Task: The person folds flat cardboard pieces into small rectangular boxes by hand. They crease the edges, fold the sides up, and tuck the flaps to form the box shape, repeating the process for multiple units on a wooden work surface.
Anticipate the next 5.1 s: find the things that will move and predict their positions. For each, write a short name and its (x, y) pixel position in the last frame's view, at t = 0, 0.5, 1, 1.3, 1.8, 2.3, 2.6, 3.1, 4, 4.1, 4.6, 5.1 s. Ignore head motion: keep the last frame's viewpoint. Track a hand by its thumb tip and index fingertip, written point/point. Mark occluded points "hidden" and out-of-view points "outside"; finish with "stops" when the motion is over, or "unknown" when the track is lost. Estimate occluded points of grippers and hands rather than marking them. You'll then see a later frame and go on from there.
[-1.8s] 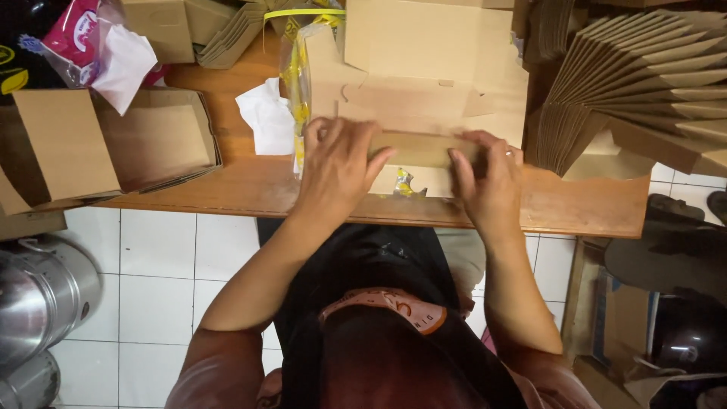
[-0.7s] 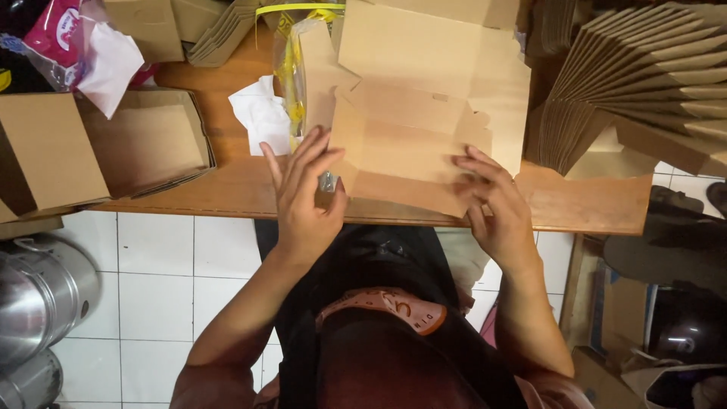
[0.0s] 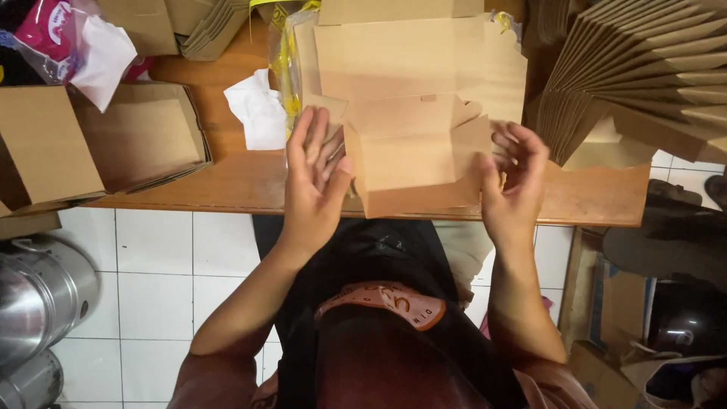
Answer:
brown cardboard box blank: (400, 114) (400, 115) (403, 122) (418, 141) (417, 145) (439, 115) (444, 95) (373, 109) (362, 104) (360, 105) (354, 110) (355, 101)
left hand: (347, 165)/(307, 112) (354, 151)/(300, 97) (360, 149)/(321, 88) (358, 148)/(331, 115) (349, 137)/(317, 101) (321, 108)/(304, 84) (457, 206)/(445, 160) (412, 174)/(421, 157) (433, 182)/(414, 151) (421, 180)/(402, 151) (407, 175)/(395, 134) (399, 152)/(401, 131)
right hand: (484, 155)/(514, 128) (469, 159)/(495, 113) (474, 163)/(482, 147) (504, 153)/(516, 124) (477, 139)/(486, 130) (479, 143)/(496, 135) (473, 145)/(496, 136) (432, 178)/(448, 146) (426, 170)/(438, 135) (422, 173)/(436, 138) (424, 171)/(442, 132) (423, 148)/(446, 117)

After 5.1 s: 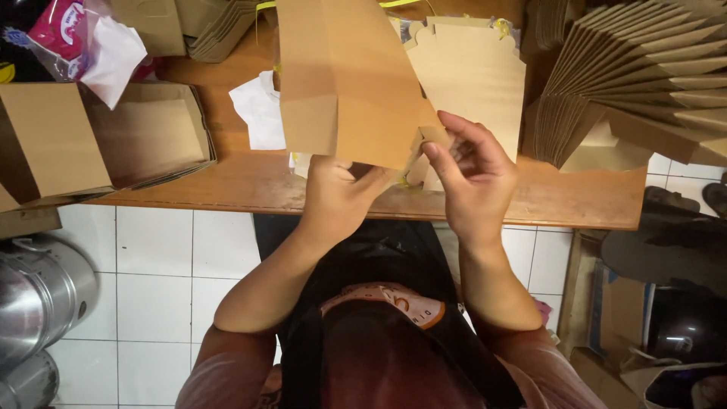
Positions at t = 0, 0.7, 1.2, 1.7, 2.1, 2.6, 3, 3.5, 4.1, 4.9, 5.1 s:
brown cardboard box blank: (358, 97) (361, 92) (356, 96) (349, 106) (340, 101) (312, 133) (315, 141) (351, 134) (360, 128) (375, 95) (381, 106)
left hand: (401, 146)/(403, 126) (398, 153)/(385, 185) (371, 163)/(354, 200) (368, 150)/(355, 172) (369, 146)/(359, 151) (359, 141)/(351, 128) (359, 126)/(361, 117) (395, 154)/(363, 127) (411, 157)/(410, 152) (417, 158)/(421, 144) (413, 150)/(424, 128)
right hand: (424, 144)/(446, 114) (413, 150)/(440, 123) (416, 158)/(435, 142) (421, 157)/(428, 148) (409, 173)/(450, 108) (386, 200)/(395, 147) (422, 194)/(405, 153) (427, 176)/(438, 158) (432, 152)/(463, 141) (463, 168)/(505, 140) (447, 164)/(461, 149)

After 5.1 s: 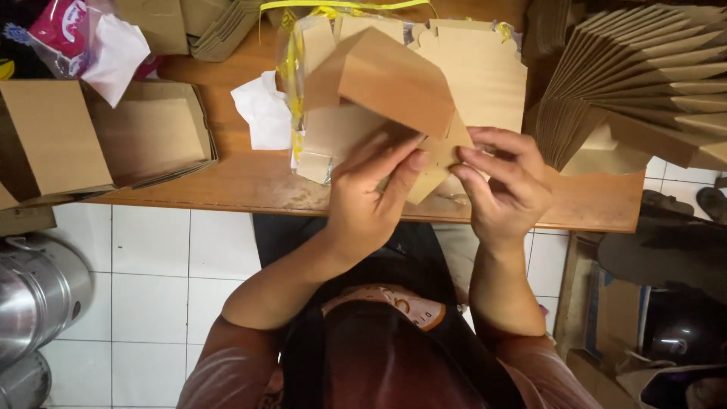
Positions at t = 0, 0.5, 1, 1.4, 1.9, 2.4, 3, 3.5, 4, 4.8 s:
brown cardboard box blank: (386, 108) (375, 101) (369, 100) (363, 105) (366, 104) (367, 86) (377, 88) (378, 104) (387, 97) (375, 116)
left hand: (418, 152)/(429, 130) (436, 163)/(439, 154) (423, 166)/(422, 165) (420, 174)/(412, 158) (442, 144)/(422, 167) (436, 139)/(440, 135) (447, 129)/(455, 126) (459, 136)/(465, 124) (467, 124)/(470, 118) (450, 130)/(448, 114)
right hand: (450, 166)/(464, 151) (453, 167)/(478, 136) (413, 174)/(449, 126) (431, 155)/(441, 145) (459, 159)/(463, 153) (461, 133)/(463, 132) (472, 124)/(467, 131) (467, 131)/(473, 128) (468, 123)/(473, 119) (466, 134)/(474, 129)

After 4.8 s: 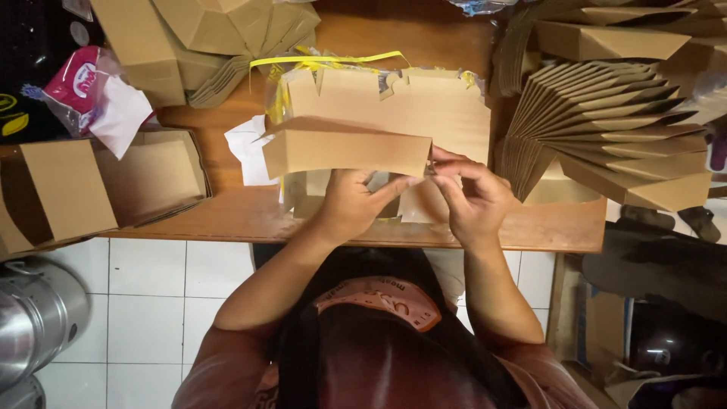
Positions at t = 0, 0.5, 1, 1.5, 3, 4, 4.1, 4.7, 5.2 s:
brown cardboard box blank: (352, 161) (368, 156) (411, 178) (368, 125) (377, 136) (386, 126) (385, 126) (381, 124) (379, 121)
left hand: (417, 174)/(416, 160) (417, 188)/(429, 150) (369, 190)/(327, 168) (322, 143)/(295, 122) (394, 177)/(397, 169) (405, 166)/(401, 161) (404, 167)/(401, 162) (397, 169)/(404, 158) (397, 168)/(408, 155)
right hand: (433, 176)/(440, 171) (419, 180)/(449, 173) (491, 128)/(496, 127) (416, 202)/(429, 177) (416, 183)/(441, 154) (417, 164)/(442, 140) (416, 160)/(439, 140) (418, 156)/(443, 138) (429, 158)/(444, 138)

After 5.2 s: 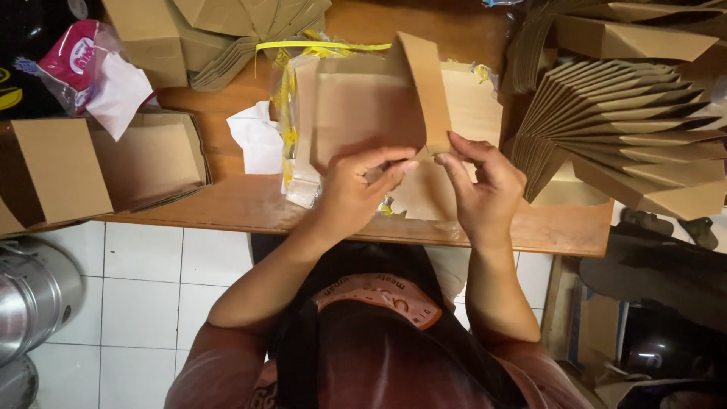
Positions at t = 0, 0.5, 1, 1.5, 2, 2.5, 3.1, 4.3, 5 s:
brown cardboard box blank: (390, 114) (384, 117) (374, 94) (372, 101) (405, 103) (402, 96) (400, 100) (390, 110) (369, 89)
left hand: (407, 164)/(419, 150) (412, 163)/(418, 154) (396, 150)/(396, 134) (385, 150)/(382, 137) (404, 174)/(402, 171) (412, 162)/(413, 142) (406, 172)/(415, 157) (422, 173)/(423, 165) (386, 140)/(375, 120)
right hand: (439, 154)/(456, 135) (423, 158)/(444, 140) (397, 168)/(421, 148) (422, 162)/(432, 154) (427, 186)/(434, 174) (430, 164)/(447, 162) (424, 158)/(442, 162) (438, 169)/(444, 167) (392, 181)/(448, 129)

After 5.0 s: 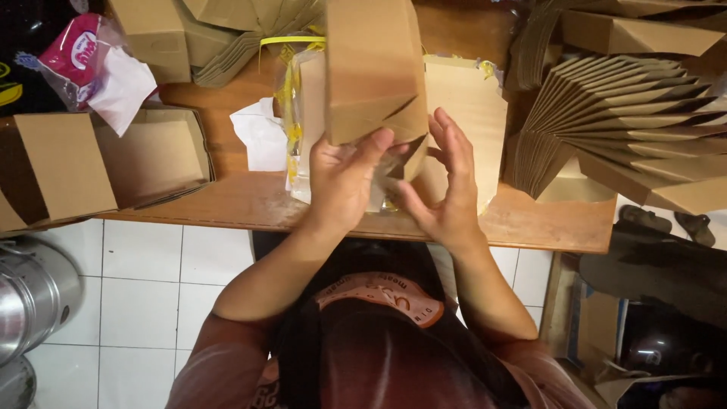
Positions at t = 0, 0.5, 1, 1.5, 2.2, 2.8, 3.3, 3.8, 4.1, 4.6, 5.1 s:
brown cardboard box blank: (375, 85) (368, 95) (348, 103) (407, 123) (436, 106) (436, 108) (433, 127) (437, 130) (441, 134) (442, 131) (444, 137)
left hand: (392, 137)/(381, 116) (348, 136)/(365, 138) (396, 154)/(400, 151) (421, 187)/(424, 171) (418, 161)/(439, 144) (403, 164)/(429, 154) (412, 177)/(428, 167) (412, 184)/(426, 176) (408, 180)/(419, 176) (412, 178)/(412, 173) (415, 171)/(410, 167)
right hand: (398, 178)/(455, 124) (465, 145)/(462, 135) (451, 168)/(451, 158) (462, 214)/(459, 160) (458, 170)/(468, 164) (446, 161)/(456, 157) (431, 177)/(441, 170) (428, 182)/(441, 179) (426, 187)/(442, 182) (441, 176)/(445, 170) (425, 172)/(429, 165)

